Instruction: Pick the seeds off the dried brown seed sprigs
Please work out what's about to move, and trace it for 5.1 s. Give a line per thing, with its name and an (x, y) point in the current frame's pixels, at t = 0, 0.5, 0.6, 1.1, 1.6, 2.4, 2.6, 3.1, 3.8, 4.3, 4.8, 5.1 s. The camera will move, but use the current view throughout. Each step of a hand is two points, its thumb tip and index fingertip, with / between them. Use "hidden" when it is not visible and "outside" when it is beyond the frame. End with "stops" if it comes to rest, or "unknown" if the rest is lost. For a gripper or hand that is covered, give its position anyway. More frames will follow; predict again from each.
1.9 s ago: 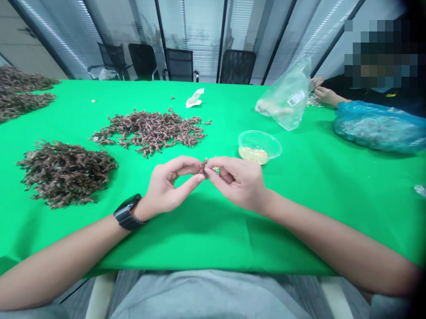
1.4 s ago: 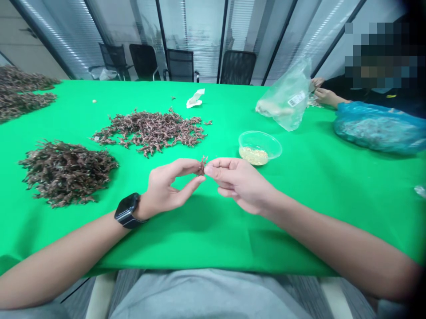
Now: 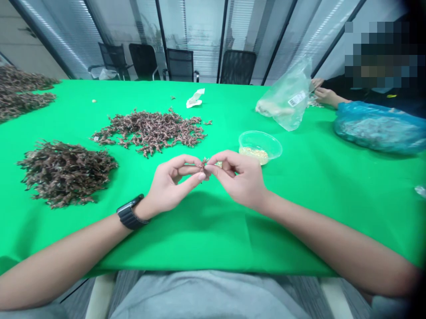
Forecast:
right hand: (209, 167)/(209, 167) (205, 168)/(209, 174) (202, 168)/(210, 178) (209, 170)/(208, 167) (210, 169)/(209, 169) (201, 170)/(206, 171) (207, 169)/(210, 171) (213, 177)/(206, 176) (201, 171)/(204, 173) (202, 171)/(206, 176) stops

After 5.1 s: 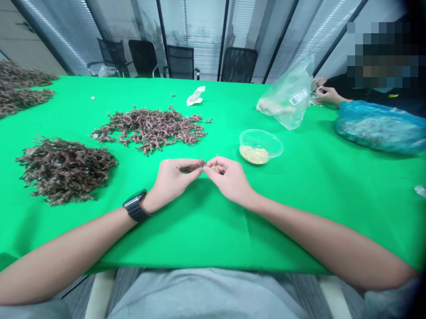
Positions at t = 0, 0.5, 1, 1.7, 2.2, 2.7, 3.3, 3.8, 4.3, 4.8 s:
left hand: (205, 171)/(204, 165) (207, 171)/(208, 164) (206, 172)/(208, 165) (207, 170)/(207, 163) (206, 171)/(210, 167) (209, 179)/(214, 174) (212, 178)/(212, 174) (213, 180)/(214, 173) (211, 180)/(212, 173) (210, 180)/(212, 169)

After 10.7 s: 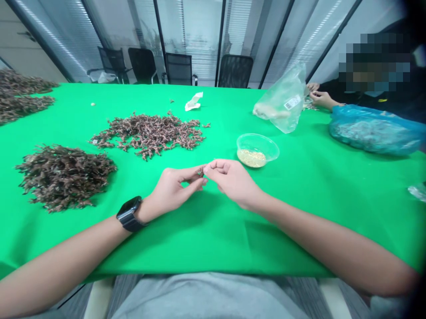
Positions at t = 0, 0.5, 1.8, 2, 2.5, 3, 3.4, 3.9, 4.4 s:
dried brown seed sprig: (200, 174) (201, 171) (201, 169) (201, 172) (200, 168) (202, 172) (201, 170) (195, 161) (197, 167)
left hand: (206, 183)/(208, 175) (209, 185)/(210, 182) (208, 180)/(207, 187) (204, 180)/(207, 173) (206, 177)/(207, 187) (199, 178)/(209, 166) (205, 179)/(208, 174) (198, 166)/(195, 161) (201, 169)/(197, 166)

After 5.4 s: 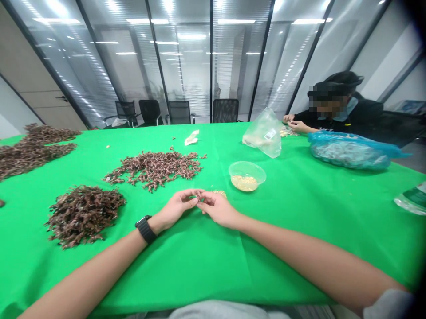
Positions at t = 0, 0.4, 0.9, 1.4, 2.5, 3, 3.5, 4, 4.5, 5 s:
dried brown seed sprig: (200, 197) (200, 195) (199, 195) (197, 196) (197, 197) (199, 198) (199, 199) (199, 204) (199, 207) (199, 209)
left hand: (200, 200)/(202, 199) (199, 199)/(201, 197) (198, 196)/(198, 196) (197, 194)/(197, 196) (197, 197)/(196, 202) (196, 199)/(198, 202) (197, 199)/(198, 202) (196, 204)/(194, 207) (197, 209)/(190, 211) (195, 209)/(192, 216)
right hand: (196, 205)/(196, 206) (197, 203)/(199, 207) (198, 203)/(202, 207) (197, 204)/(203, 208) (198, 206)/(203, 211) (198, 208)/(203, 214) (198, 208)/(204, 213) (197, 212)/(205, 215) (199, 215)/(205, 217) (200, 215)/(205, 218)

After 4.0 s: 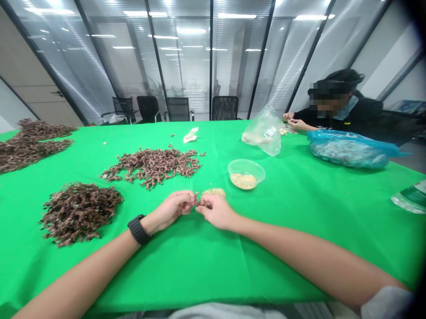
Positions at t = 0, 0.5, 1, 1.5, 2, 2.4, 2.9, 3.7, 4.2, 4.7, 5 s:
left hand: (194, 202)/(192, 205) (195, 207)/(188, 209) (193, 207)/(190, 214) (195, 208)/(192, 214) (197, 207)/(194, 210) (196, 203)/(195, 207) (197, 205)/(195, 209) (198, 203)/(195, 209) (197, 206)/(195, 212) (195, 195)/(195, 207) (202, 202)/(199, 199)

